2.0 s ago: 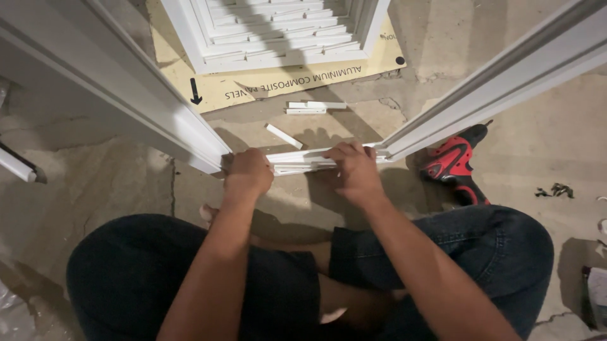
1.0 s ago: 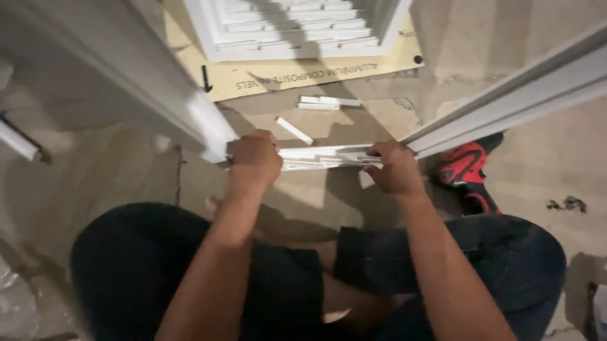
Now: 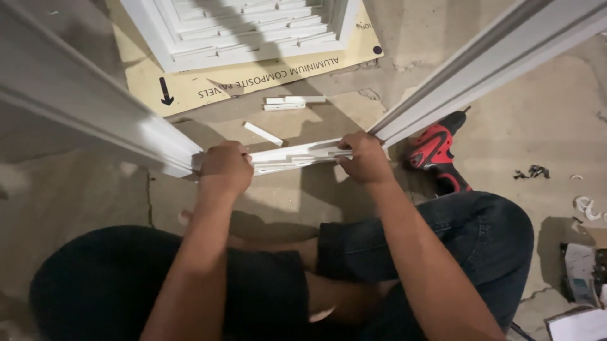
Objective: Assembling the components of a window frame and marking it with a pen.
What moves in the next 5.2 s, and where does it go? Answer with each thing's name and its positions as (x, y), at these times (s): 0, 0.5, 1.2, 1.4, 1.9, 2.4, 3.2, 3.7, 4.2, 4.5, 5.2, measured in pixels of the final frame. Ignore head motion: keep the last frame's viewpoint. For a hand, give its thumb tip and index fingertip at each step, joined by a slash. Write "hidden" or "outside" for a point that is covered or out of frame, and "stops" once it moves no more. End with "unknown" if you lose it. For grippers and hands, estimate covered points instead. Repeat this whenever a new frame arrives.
right hand: (338, 160)/(341, 147) (339, 158)/(342, 147) (337, 158)/(340, 147) (338, 157)/(344, 147) (308, 178)/(304, 177) (306, 172)/(302, 169) (330, 168)/(330, 164) (337, 162)/(335, 158) (335, 162)/(334, 158) (332, 170)/(332, 164) (305, 172)/(300, 166)

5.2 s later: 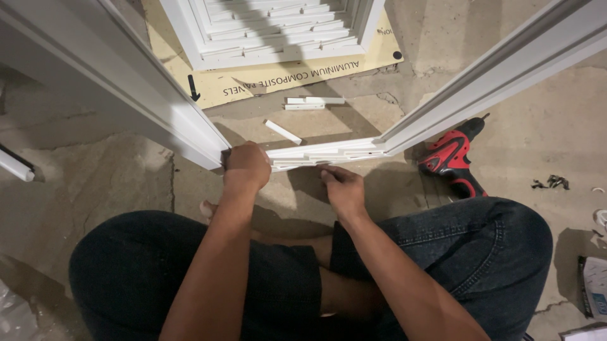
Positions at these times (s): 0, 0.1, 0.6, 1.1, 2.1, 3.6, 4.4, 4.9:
left hand: (265, 160)/(260, 164) (265, 160)/(260, 164) (265, 159)/(260, 163) (270, 157)/(267, 158) (275, 137)/(275, 137) (273, 152)/(267, 151) (275, 159)/(264, 158) (276, 161)/(265, 155)
right hand: (324, 173)/(319, 167) (323, 173)/(319, 167) (322, 173)/(318, 169) (434, 156)/(431, 149) (438, 122)/(440, 110) (482, 120)/(484, 121) (485, 118)/(482, 120) (485, 132)/(481, 132)

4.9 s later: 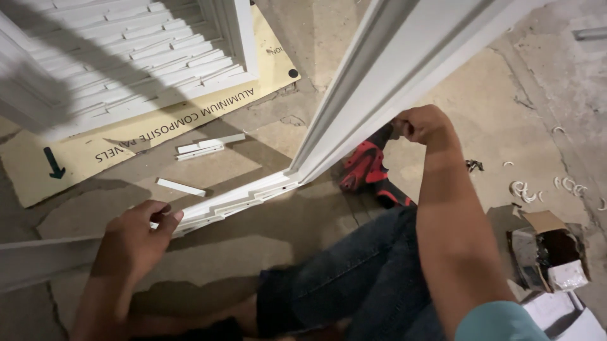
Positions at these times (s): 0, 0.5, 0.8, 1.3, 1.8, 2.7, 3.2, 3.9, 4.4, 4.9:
red and black cordless drill: (365, 167) (365, 167) (365, 167) (369, 165) (368, 158) (381, 157) (555, 261) outside (405, 334) (397, 313)
left hand: (178, 216)/(166, 209) (244, 225)/(262, 229) (249, 227)/(270, 234) (239, 254)/(240, 253) (255, 273)/(255, 266) (253, 256)/(246, 248) (248, 251)/(237, 243) (246, 222)/(241, 204) (247, 216)/(242, 206) (244, 214)/(241, 208)
right hand: (402, 116)/(399, 116) (343, 172)/(337, 169) (345, 186)/(340, 183) (374, 190)/(404, 133) (378, 183)/(398, 129) (381, 176)/(414, 124) (502, 276)/(543, 206) outside/(432, 338) outside/(402, 312) outside/(408, 296)

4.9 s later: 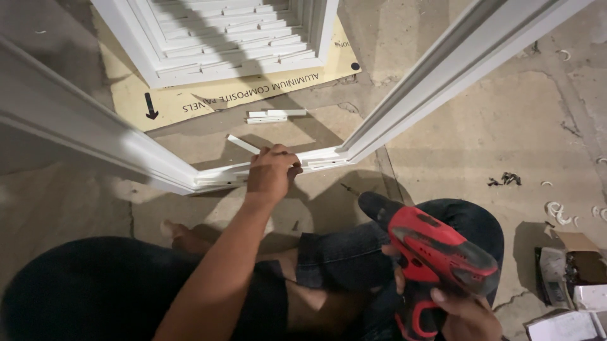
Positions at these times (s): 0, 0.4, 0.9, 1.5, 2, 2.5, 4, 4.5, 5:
red and black cordless drill: (432, 248) (417, 227) (417, 221) (415, 219) (411, 218) (407, 212) (404, 211) (376, 167) (358, 157)
left hand: (298, 170)/(297, 164) (298, 169)/(295, 164) (269, 131)/(275, 133) (268, 135)/(265, 138) (275, 146)/(271, 144) (303, 176)/(302, 164) (297, 171)/(299, 166) stops
right hand: (440, 295)/(435, 257) (424, 272)/(400, 229) (420, 259)/(404, 226) (408, 249)/(396, 221) (404, 243)/(391, 217) (398, 241)/(386, 225) (394, 239)/(385, 217) (374, 198)/(364, 173) (356, 187)/(345, 166)

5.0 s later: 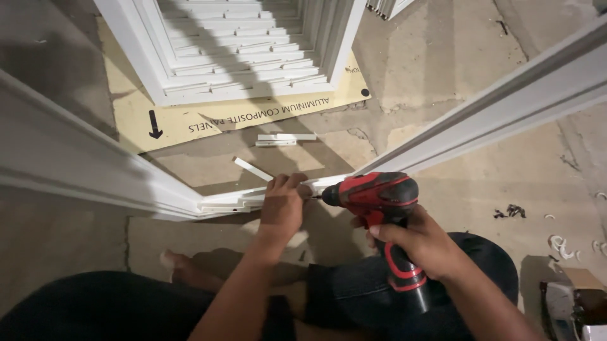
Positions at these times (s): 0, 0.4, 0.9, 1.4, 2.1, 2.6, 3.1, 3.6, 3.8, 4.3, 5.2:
red and black cordless drill: (377, 197) (370, 196) (341, 193) (342, 185) (332, 183) (339, 182) (336, 180) (332, 176) (355, 160) (428, 265) (423, 289)
left hand: (307, 200)/(310, 193) (309, 199)/(310, 194) (307, 201)/(312, 194) (311, 204)/(311, 195) (309, 202)/(312, 199) (309, 202)/(309, 197) (312, 203)/(310, 196) (303, 205)/(309, 192) (304, 204)/(306, 197) (308, 212)/(306, 196) (300, 241)/(305, 244)
right hand: (376, 231)/(362, 205) (368, 229)/(354, 206) (347, 225)/(346, 220) (347, 218)/(348, 208) (350, 215)/(351, 204) (355, 212)/(356, 200) (352, 206)/(350, 198) (345, 208)/(345, 198) (356, 204)/(360, 192) (417, 289)/(410, 257) (412, 315)/(398, 282)

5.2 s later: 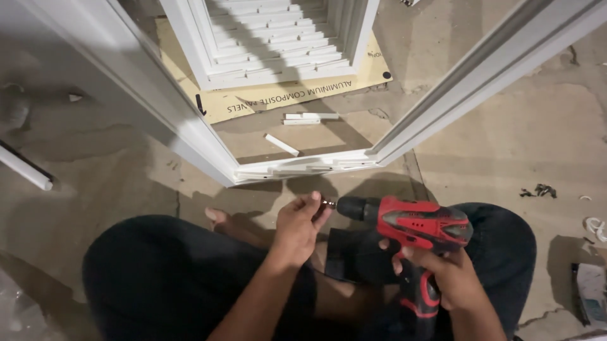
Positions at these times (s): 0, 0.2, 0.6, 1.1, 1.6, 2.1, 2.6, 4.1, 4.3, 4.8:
red and black cordless drill: (419, 227) (416, 225) (414, 223) (416, 211) (425, 204) (422, 200) (405, 193) (325, 144) (319, 146) (310, 148)
small dark screw: (323, 202) (323, 199) (325, 196) (333, 170) (343, 154) (341, 157) (327, 169) hidden hidden hidden
left hand: (316, 195)/(321, 199) (314, 192)/(316, 197) (314, 191)/(319, 195) (307, 182)/(300, 177) (293, 173)/(292, 160) (289, 170)/(290, 167) (290, 167)/(290, 164) stops
right hand: (407, 248)/(398, 223) (406, 245)/(395, 225) (403, 243)/(394, 221) (400, 233)/(396, 210) (410, 217)/(406, 203) (407, 217)/(404, 196) (389, 213)/(389, 201) (329, 170)/(329, 162) (324, 172)/(326, 162) (327, 172)/(324, 156)

